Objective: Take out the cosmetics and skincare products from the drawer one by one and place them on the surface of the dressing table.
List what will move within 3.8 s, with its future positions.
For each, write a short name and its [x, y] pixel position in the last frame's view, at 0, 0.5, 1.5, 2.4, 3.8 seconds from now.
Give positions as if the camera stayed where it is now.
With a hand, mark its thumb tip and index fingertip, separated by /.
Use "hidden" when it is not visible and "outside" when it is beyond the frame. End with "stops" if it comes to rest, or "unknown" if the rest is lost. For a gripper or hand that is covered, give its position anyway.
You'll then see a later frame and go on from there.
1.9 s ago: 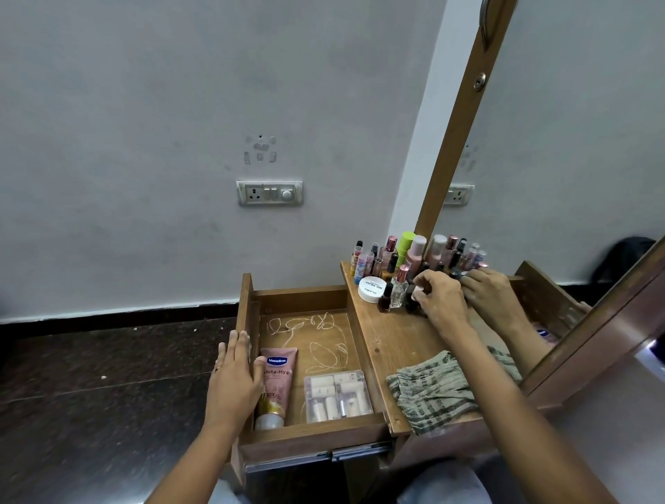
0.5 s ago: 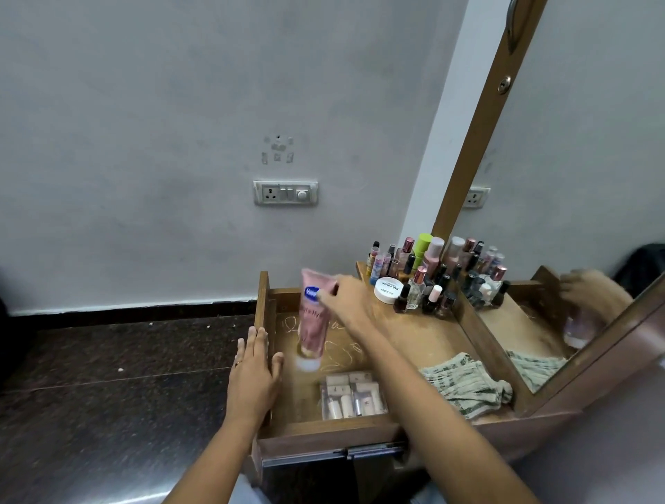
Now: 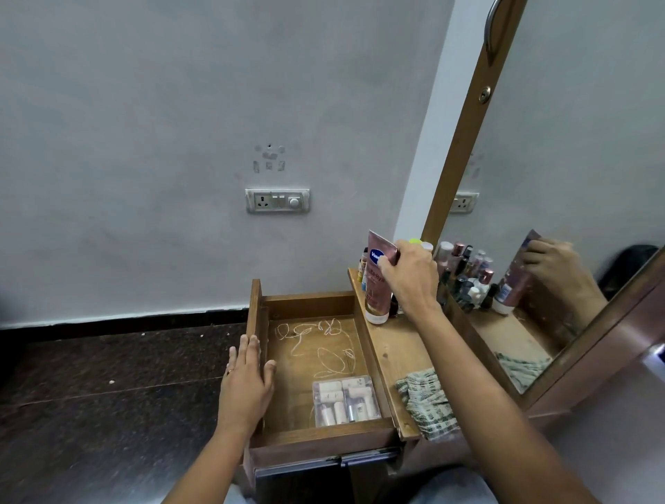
clear plastic cosmetics case: [346, 401] [346, 401] [341, 404] [337, 392] [384, 359]
green checked rag: [426, 401] [426, 401] [426, 401] [426, 401] [513, 461]
left hand: [272, 358]/[253, 334] [272, 358]/[253, 334] [271, 359]/[252, 335] [273, 357]/[254, 335] [356, 360]/[358, 368]
right hand: [385, 254]/[392, 262] [383, 258]/[396, 260] [336, 381]/[327, 370] [338, 371]/[326, 362] [418, 455]/[438, 370]

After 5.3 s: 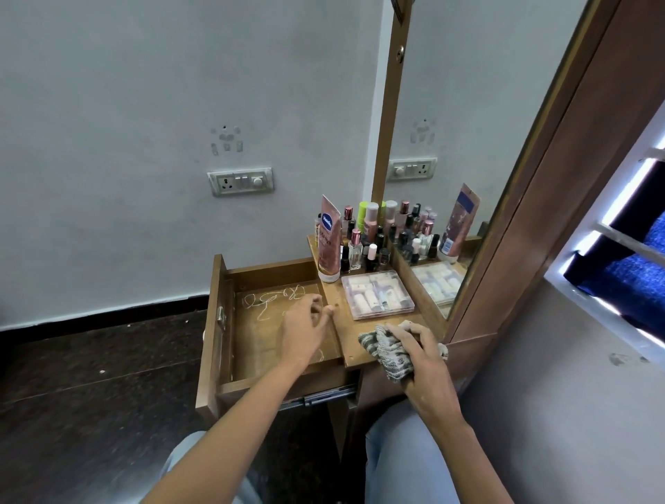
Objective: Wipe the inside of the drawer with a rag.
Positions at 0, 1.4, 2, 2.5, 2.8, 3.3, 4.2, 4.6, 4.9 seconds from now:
green checked rag: [395, 350] [297, 339] [301, 339] [295, 345] [300, 335] [284, 328] [286, 347] [292, 372] [273, 368]
left hand: [333, 308]/[321, 296] [236, 331]/[226, 298] [233, 334]/[225, 309] [235, 332]/[225, 305] [234, 329]/[225, 302] [235, 327]/[224, 303] [236, 322]/[222, 301] [228, 315]/[218, 296] [228, 316]/[218, 297]
right hand: [399, 370]/[387, 323] [310, 341]/[311, 335] [295, 352]/[298, 343] [289, 350]/[292, 346] [293, 346]/[296, 340] [298, 331]/[301, 329] [293, 346]/[299, 337] [291, 369]/[290, 364] [260, 374]/[262, 363]

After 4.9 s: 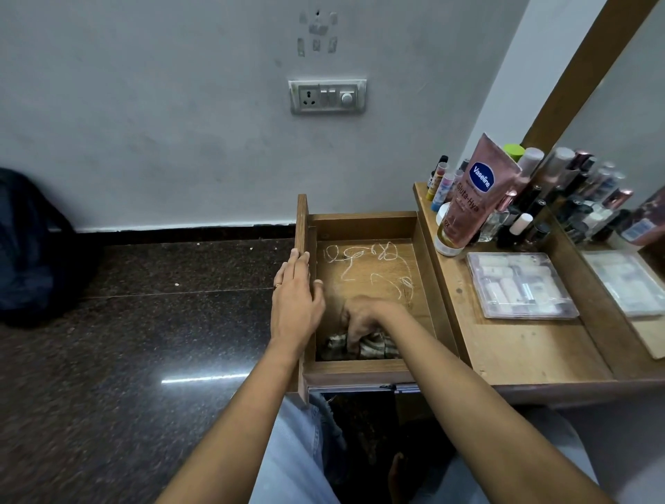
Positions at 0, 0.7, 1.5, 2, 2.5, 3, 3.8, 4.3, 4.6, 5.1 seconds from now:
green checked rag: [362, 346] [344, 310] [348, 287] [341, 345] [381, 350] [442, 319] [412, 306] [408, 301] [379, 299] [369, 293]
right hand: [347, 350]/[348, 336] [355, 314]/[348, 308] [352, 293]/[349, 282] [354, 348]/[338, 340] [395, 341]/[376, 342] [402, 339]/[416, 329] [392, 318]/[411, 292] [388, 313]/[403, 289] [368, 312]/[373, 287] [357, 307]/[363, 280]

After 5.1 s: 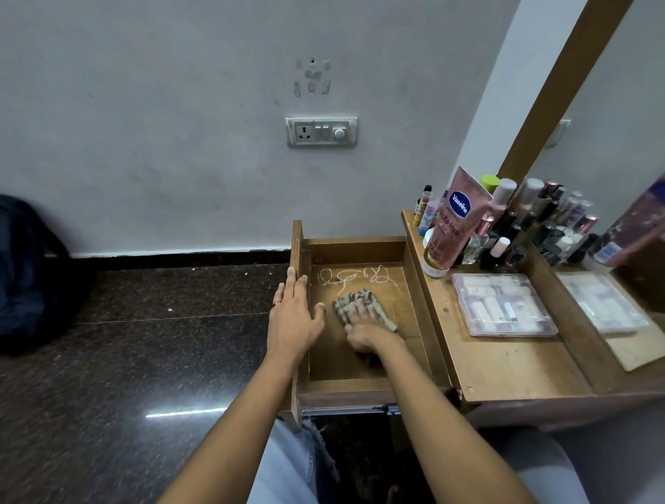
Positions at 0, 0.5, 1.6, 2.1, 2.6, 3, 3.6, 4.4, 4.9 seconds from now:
green checked rag: [362, 314] [379, 304] [388, 332] [388, 293] [389, 337] [393, 335] [386, 285] [382, 346] [381, 353]
right hand: [350, 328]/[356, 301] [356, 311]/[372, 289] [368, 340]/[388, 321] [383, 306]/[388, 279] [369, 347]/[381, 341] [370, 344]/[396, 323] [370, 291]/[393, 272] [391, 351]/[405, 332] [381, 358]/[399, 360]

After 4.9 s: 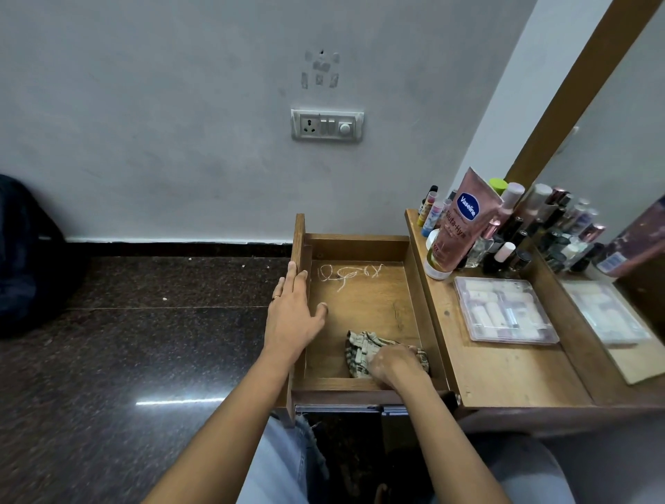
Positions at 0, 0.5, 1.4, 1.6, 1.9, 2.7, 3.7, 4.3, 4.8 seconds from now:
green checked rag: [378, 353] [377, 317] [380, 350] [377, 337] [382, 338] [373, 289] [384, 320] [381, 288] [380, 289]
right hand: [378, 358]/[396, 361] [371, 313]/[391, 308] [375, 339]/[384, 344] [368, 327]/[379, 332] [354, 345]/[401, 340] [359, 309]/[396, 272] [359, 318]/[399, 307] [355, 299]/[382, 270] [357, 286]/[391, 271]

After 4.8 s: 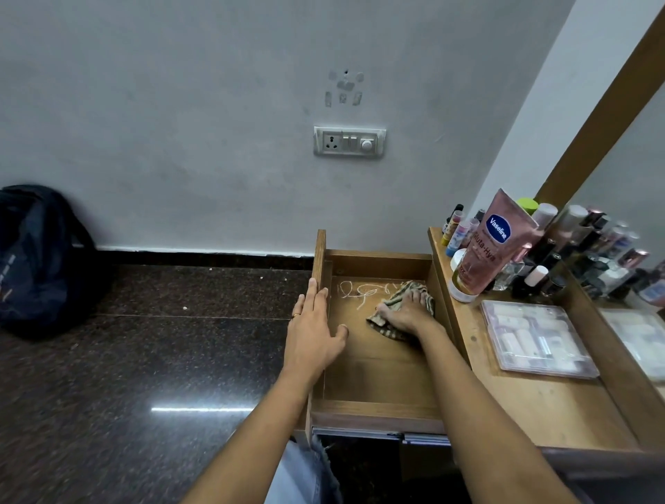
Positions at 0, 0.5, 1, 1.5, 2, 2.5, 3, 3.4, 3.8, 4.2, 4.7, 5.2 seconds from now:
green checked rag: [401, 309] [381, 316] [403, 304] [366, 311] [400, 331] [359, 338] [379, 312] [352, 295] [352, 355] [353, 294] [352, 290] [401, 302]
left hand: [346, 320]/[324, 284] [345, 322]/[324, 285] [346, 320]/[324, 284] [343, 320]/[323, 284] [343, 316]/[324, 284] [339, 314]/[323, 285] [333, 310]/[324, 284] stops
right hand: [378, 305]/[412, 290] [355, 327]/[378, 297] [378, 304]/[410, 283] [346, 327]/[356, 295] [387, 333]/[397, 309] [357, 359]/[347, 316] [355, 319]/[373, 288] [329, 313]/[338, 283] [343, 380]/[336, 339] [336, 305]/[339, 278] [333, 295]/[340, 276] [388, 296]/[402, 279]

